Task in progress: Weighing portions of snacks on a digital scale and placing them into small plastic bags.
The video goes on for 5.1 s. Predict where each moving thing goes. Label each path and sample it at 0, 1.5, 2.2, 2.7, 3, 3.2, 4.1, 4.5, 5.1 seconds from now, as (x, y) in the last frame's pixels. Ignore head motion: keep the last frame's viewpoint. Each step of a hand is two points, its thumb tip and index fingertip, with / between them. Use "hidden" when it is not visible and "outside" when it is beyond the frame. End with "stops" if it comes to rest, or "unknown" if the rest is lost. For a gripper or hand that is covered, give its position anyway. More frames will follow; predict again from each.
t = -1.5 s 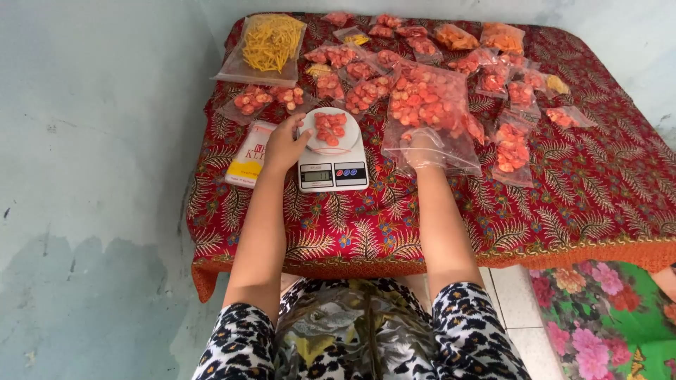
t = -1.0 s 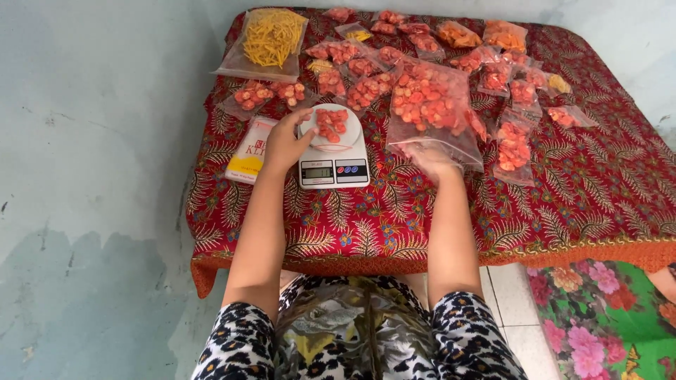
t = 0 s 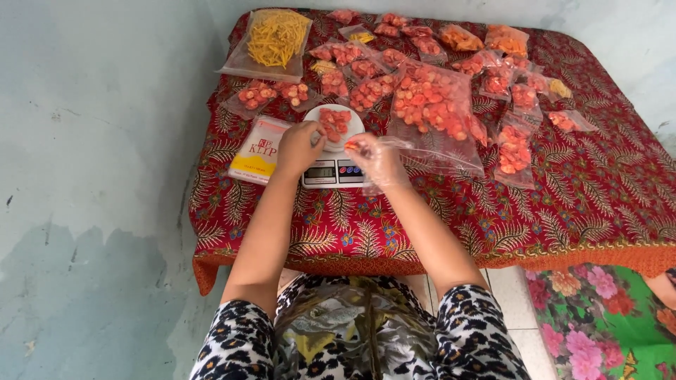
left hand: (321, 139)/(322, 136) (326, 134)/(327, 131) (328, 137)/(330, 135) (329, 141)/(330, 137) (330, 140)/(332, 137) (329, 136)/(332, 133) (325, 131)/(320, 121) (322, 126)/(319, 113) (321, 124)/(313, 111)
right hand: (348, 152)/(351, 142) (335, 149)/(340, 140) (348, 139)/(352, 139) (342, 142)/(344, 137) (336, 148)/(342, 127) (338, 146)/(342, 132) (353, 143)/(346, 128) (356, 138)/(355, 141) (357, 132)/(362, 131)

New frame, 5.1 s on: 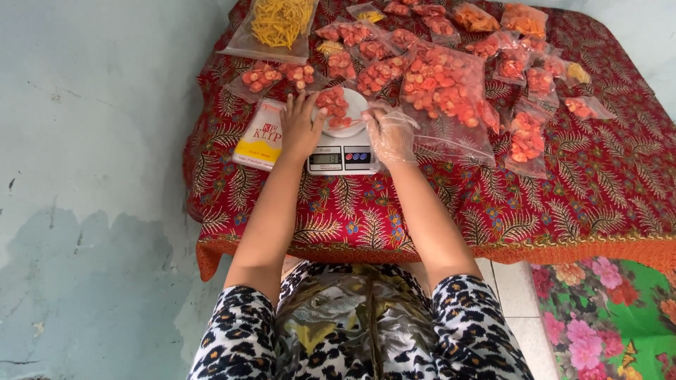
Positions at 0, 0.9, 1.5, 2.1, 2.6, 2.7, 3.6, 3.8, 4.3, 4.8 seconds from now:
left hand: (326, 108)/(317, 94) (326, 102)/(313, 73) (324, 92)/(313, 77) (314, 95)/(302, 83) (316, 101)/(305, 86) (317, 101)/(305, 85) (319, 103)/(308, 89) (320, 104)/(308, 89) (319, 104)/(308, 90) (326, 117)/(316, 94)
right hand: (363, 117)/(367, 115) (368, 116)/(371, 117) (402, 99)/(390, 110) (413, 154)/(414, 155) (423, 143)/(431, 143) (422, 141)/(430, 143) (425, 126)/(430, 118) (426, 122)/(429, 115) (435, 116)/(440, 113) (418, 151)/(416, 147)

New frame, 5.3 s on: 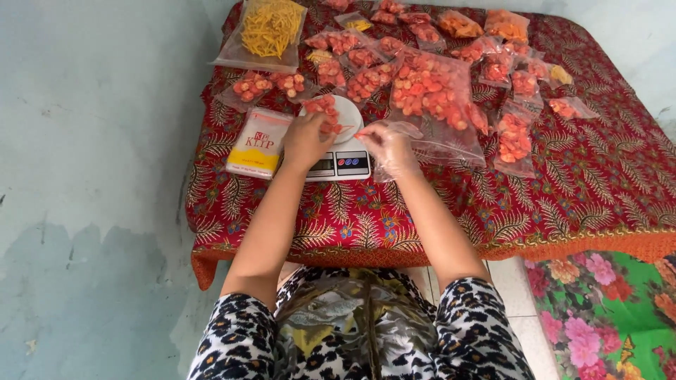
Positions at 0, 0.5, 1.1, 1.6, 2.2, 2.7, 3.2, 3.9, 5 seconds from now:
left hand: (331, 138)/(327, 124) (330, 127)/(328, 124) (332, 128)/(331, 125) (331, 130)/(331, 128) (326, 120)/(324, 116) (324, 122)/(322, 112) (331, 129)/(330, 109) (323, 124)/(318, 99) (320, 121)/(315, 100)
right hand: (361, 141)/(360, 135) (340, 136)/(345, 134) (346, 127)/(343, 124) (352, 137)/(351, 133) (423, 165)/(417, 156) (411, 152)/(416, 159) (410, 134)/(410, 128) (411, 131)/(411, 123) (414, 134)/(415, 128)

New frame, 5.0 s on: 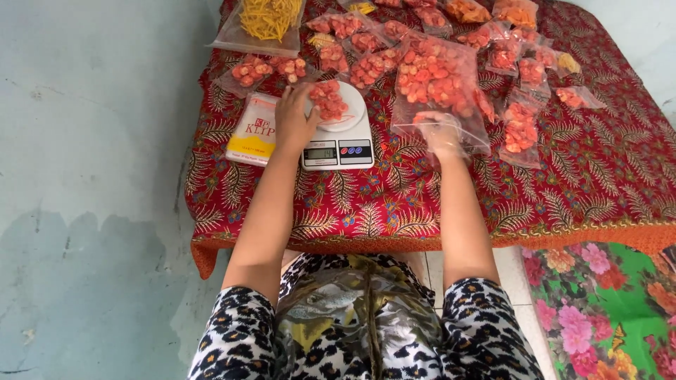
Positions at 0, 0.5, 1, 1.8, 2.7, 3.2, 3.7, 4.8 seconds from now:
round red snack piece: (418, 119) (363, 156) hidden hidden hidden hidden hidden hidden
left hand: (317, 108)/(312, 87) (326, 134)/(321, 122) (321, 124)/(319, 121) (321, 122)/(321, 119) (321, 120)/(316, 99) (319, 113)/(311, 91) (319, 113)/(310, 91) (328, 139)/(323, 128)
right hand: (414, 123)/(415, 117) (366, 153)/(365, 149) (335, 126)/(341, 123) (333, 127)/(335, 126) (345, 123)/(348, 120) (350, 122)/(352, 118) (353, 120)/(355, 116) (339, 139)/(340, 138)

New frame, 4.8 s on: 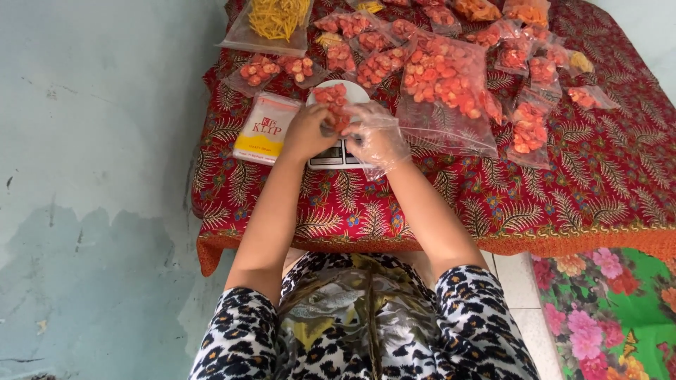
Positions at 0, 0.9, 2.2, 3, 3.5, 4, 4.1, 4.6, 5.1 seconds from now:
left hand: (336, 138)/(332, 126) (331, 125)/(330, 123) (329, 125)/(328, 124) (330, 123)/(327, 117) (327, 111)/(320, 81) (327, 112)/(321, 84) (327, 112)/(320, 83) (329, 101)/(317, 80) (334, 84)/(315, 68)
right hand: (347, 137)/(348, 136) (350, 134)/(347, 126) (340, 137)/(343, 125) (353, 126)/(354, 124) (387, 114)/(382, 111) (391, 112)/(386, 109) (391, 113)/(387, 111) (404, 151)/(405, 153) (418, 134)/(418, 131)

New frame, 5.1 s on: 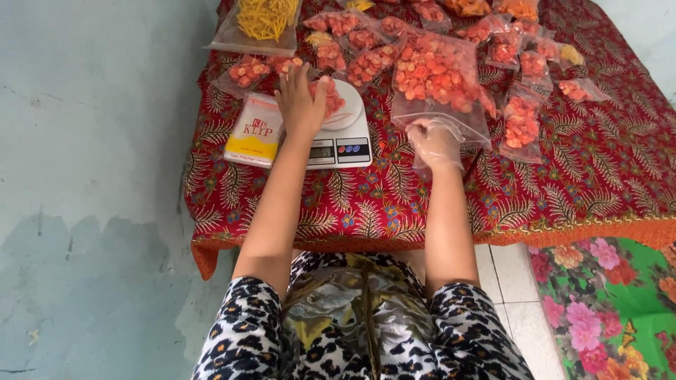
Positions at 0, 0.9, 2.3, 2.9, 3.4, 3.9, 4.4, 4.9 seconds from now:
left hand: (326, 82)/(306, 67) (303, 85)/(287, 76) (305, 88)/(287, 75) (306, 93)/(290, 80) (304, 92)/(289, 81) (305, 94)/(290, 82) (306, 97)/(294, 87) (311, 104)/(302, 91)
right hand: (412, 131)/(412, 127) (400, 125)/(420, 114) (430, 109)/(446, 90) (435, 108)/(437, 104) (432, 106)/(430, 101) (426, 114)/(427, 121) (408, 115)/(413, 113) (405, 116)/(407, 114)

